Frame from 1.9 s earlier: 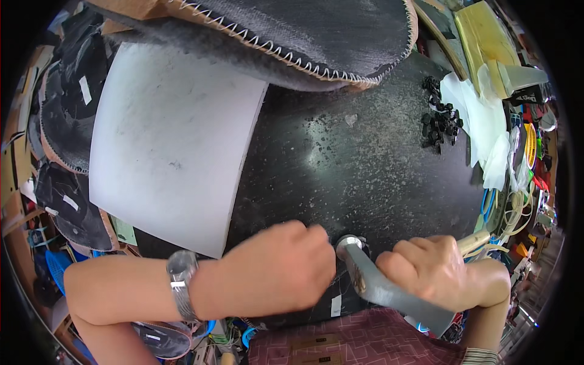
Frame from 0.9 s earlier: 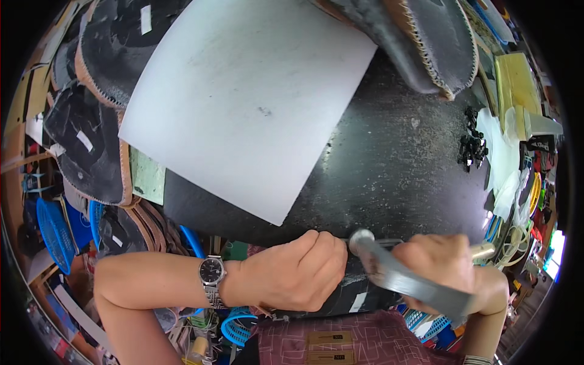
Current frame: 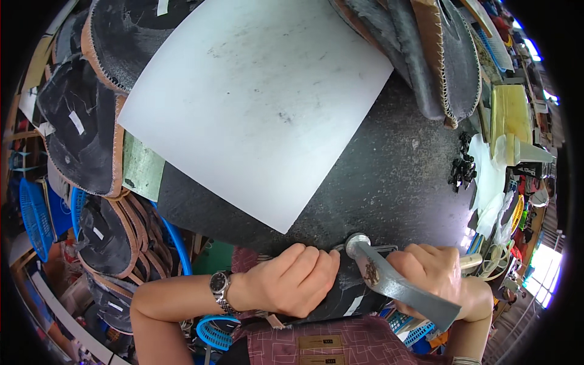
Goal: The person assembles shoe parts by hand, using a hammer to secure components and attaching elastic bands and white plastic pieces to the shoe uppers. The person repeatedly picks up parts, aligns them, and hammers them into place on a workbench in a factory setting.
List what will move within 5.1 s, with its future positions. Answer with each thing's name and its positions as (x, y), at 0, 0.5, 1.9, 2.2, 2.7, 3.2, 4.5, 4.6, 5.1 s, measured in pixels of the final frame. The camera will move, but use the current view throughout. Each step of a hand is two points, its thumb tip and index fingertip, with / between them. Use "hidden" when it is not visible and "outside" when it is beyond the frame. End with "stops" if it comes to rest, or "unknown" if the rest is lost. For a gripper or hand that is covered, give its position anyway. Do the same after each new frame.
steel-headed hammer with pale wooden handle: (409, 281) (407, 285) (397, 285) (404, 287) (445, 293) (464, 270) (466, 262) stops
black shoe upper with tan edging: (345, 294) (348, 295) (347, 300) (350, 301) (340, 281) (470, 135) (362, 197) (357, 208) (369, 243)
left hand: (324, 267)/(328, 254) (327, 274)/(333, 256) (327, 283)/(336, 259) (323, 288)/(336, 263) (339, 272)/(352, 242) unknown
right hand: (393, 286)/(393, 262) (393, 276)/(396, 268) (389, 277)/(396, 272) (391, 278)/(394, 270) (435, 282)/(450, 271) (459, 259)/(472, 254) (443, 200)/(442, 163) (431, 223)/(449, 185) (494, 267)/(495, 268)

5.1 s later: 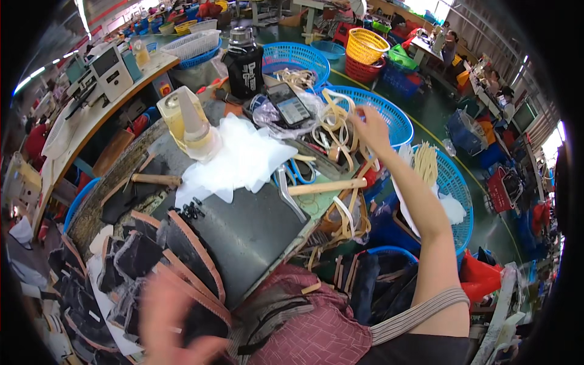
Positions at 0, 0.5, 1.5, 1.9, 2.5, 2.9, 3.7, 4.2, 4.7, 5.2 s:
white tape strip with tan backing: (347, 119) (350, 211) (320, 275) (274, 287) (265, 309) (238, 318) (153, 321) (143, 323) (154, 313) (155, 294)
black shoe upper with tan edging: (169, 315) (169, 315) (169, 315) (169, 315) (169, 315) (169, 315) (181, 324) (180, 324) (178, 325) (182, 322)
right hand: (354, 118)/(360, 113) (352, 203)/(357, 201) (320, 293)/(319, 261) (275, 270)/(286, 255) (271, 313)/(275, 306) (257, 312)/(267, 302) (158, 321)/(152, 316) (147, 322)/(143, 319) (168, 307)/(163, 300) (175, 286)/(162, 278)

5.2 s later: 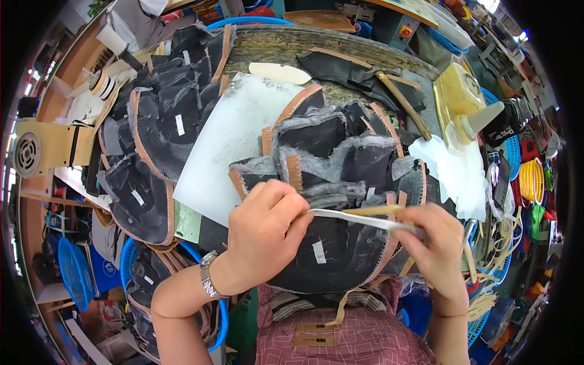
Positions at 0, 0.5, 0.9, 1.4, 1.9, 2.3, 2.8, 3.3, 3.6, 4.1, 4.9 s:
white tape strip with tan backing: (365, 219) (366, 210) (345, 217) (355, 220) (509, 270) (423, 183) (349, 249) (330, 222) (366, 231) (394, 228) (516, 223)
black shoe upper with tan edging: (324, 251) (326, 249) (328, 253) (326, 259) (157, 203) (157, 186) stops
black shoe upper with tan edging: hidden hidden hidden hidden (332, 243) (362, 280) (334, 260) (336, 258) (337, 260) (362, 261) (344, 261)
black shoe upper with tan edging: hidden hidden hidden hidden (359, 188) (359, 188) (359, 188) (359, 188) (359, 188) (359, 188) (374, 208)
left hand: (308, 216)/(310, 201) (330, 211)/(337, 197) (328, 217)/(338, 206) (330, 239)/(337, 234) (131, 163)/(125, 129) (332, 300)/(350, 278) (333, 233)/(334, 206) (325, 229)/(329, 208) (330, 232)/(327, 213) (360, 232)/(365, 217) (353, 200)/(360, 172)
right hand: (394, 235)/(399, 219) (385, 216)/(399, 196) (347, 226)/(360, 217) (354, 234)/(352, 228) (530, 239)/(534, 220) (410, 170)/(405, 173) (362, 249)/(354, 240) (339, 229)/(336, 224) (384, 241)/(386, 231) (408, 235)/(415, 218) (499, 223)/(497, 217)

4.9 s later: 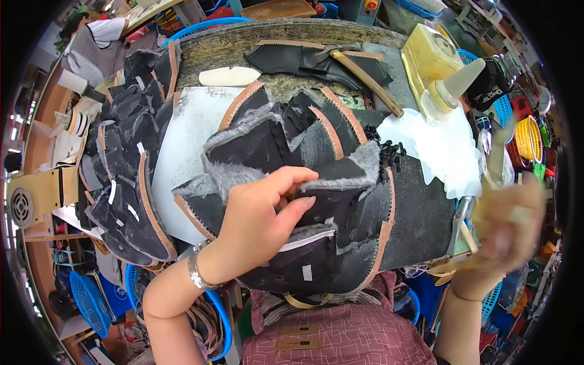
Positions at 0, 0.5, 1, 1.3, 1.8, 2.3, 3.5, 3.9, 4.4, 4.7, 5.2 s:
white tape strip with tan backing: (511, 214) (317, 188) (363, 188) (376, 198) (361, 169) (519, 262) (247, 296) (353, 175) (542, 230) (410, 250) (290, 221)
black shoe upper with tan edging: (310, 266) (310, 266) (310, 266) (310, 266) (310, 266) (305, 269) (173, 213) stops
black shoe upper with tan edging: (333, 208) (326, 213) (348, 217) (351, 217) (350, 224) (334, 213) (209, 309) (126, 187) (130, 181) stops
black shoe upper with tan edging: (201, 208) (201, 208) (201, 208) (201, 208) (201, 208) (201, 208) (201, 208) (201, 208) (287, 254) (297, 261) (297, 261)
left hand: (300, 206)/(301, 174) (307, 202)/(314, 175) (337, 194)/(331, 176) (336, 189)/(333, 178) (350, 182)/(347, 176) (298, 245)/(298, 216) (110, 292)/(98, 284) (184, 229)/(167, 201) (269, 280)/(276, 273) (294, 220)/(287, 199) (283, 222)/(287, 201)
right hand: (488, 216)/(484, 208) (330, 196)/(324, 188) (383, 197)/(386, 186) (397, 207)/(401, 191) (358, 196)/(368, 181) unknown

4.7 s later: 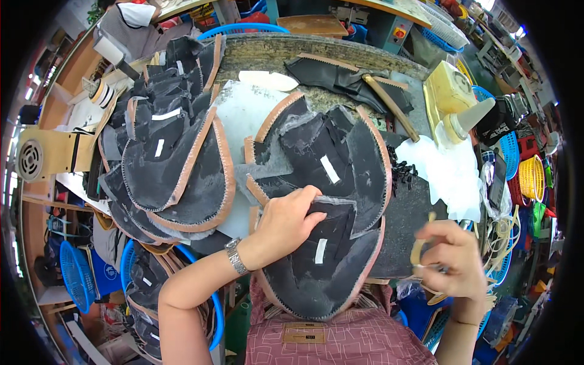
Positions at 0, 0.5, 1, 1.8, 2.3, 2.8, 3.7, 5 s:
white tape strip with tan backing: (422, 251) (319, 217) (337, 225) (377, 219) (383, 288) (529, 231) (328, 212) (384, 221)
black shoe upper with tan edging: (318, 255) (316, 258) (316, 259) (321, 262) (318, 269) (156, 151) stops
black shoe upper with tan edging: (328, 166) (328, 166) (328, 166) (328, 166) (328, 166) (328, 166) (328, 255) (338, 256)
left hand: (322, 217)/(320, 197) (313, 216)/(317, 199) (310, 212)/(308, 204) (348, 219)/(349, 207) (327, 231)/(330, 220) (269, 137)/(245, 95) (322, 220)/(328, 197) (362, 215)/(360, 208)
right hand: (420, 280)/(430, 274) (326, 220)/(320, 213) (350, 244)/(347, 236) (389, 227)/(397, 212) (412, 272)/(411, 265) (538, 209)/(543, 213) (335, 214)/(330, 210) (381, 226)/(391, 214)

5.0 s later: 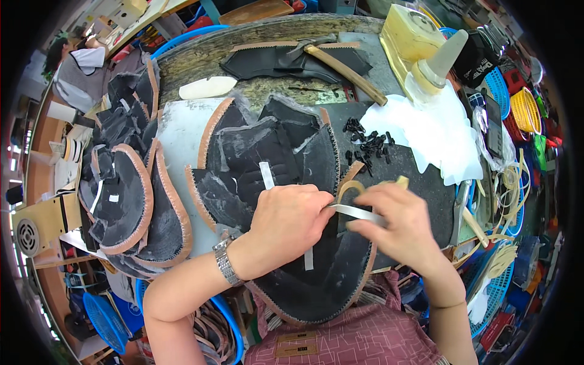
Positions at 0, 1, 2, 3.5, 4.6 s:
white tape strip with tan backing: (358, 213) (252, 152) (314, 130) (308, 151) hidden
black shoe upper with tan edging: (310, 265) (299, 261) (299, 261) (318, 276) (118, 213)
black shoe upper with tan edging: (266, 169) (274, 185) (280, 179) (119, 150) (119, 150)
black shoe upper with tan edging: (228, 117) (228, 117) (228, 117) (228, 117) (323, 215)
left hand: (329, 211)/(326, 204) (247, 159)/(251, 136) (283, 141)/(277, 125) (297, 246)/(279, 225) (318, 156)/(305, 134)
right hand: (355, 219)/(364, 202) (259, 152)/(256, 151) (332, 135)/(340, 116) (319, 152)/(318, 160) unknown

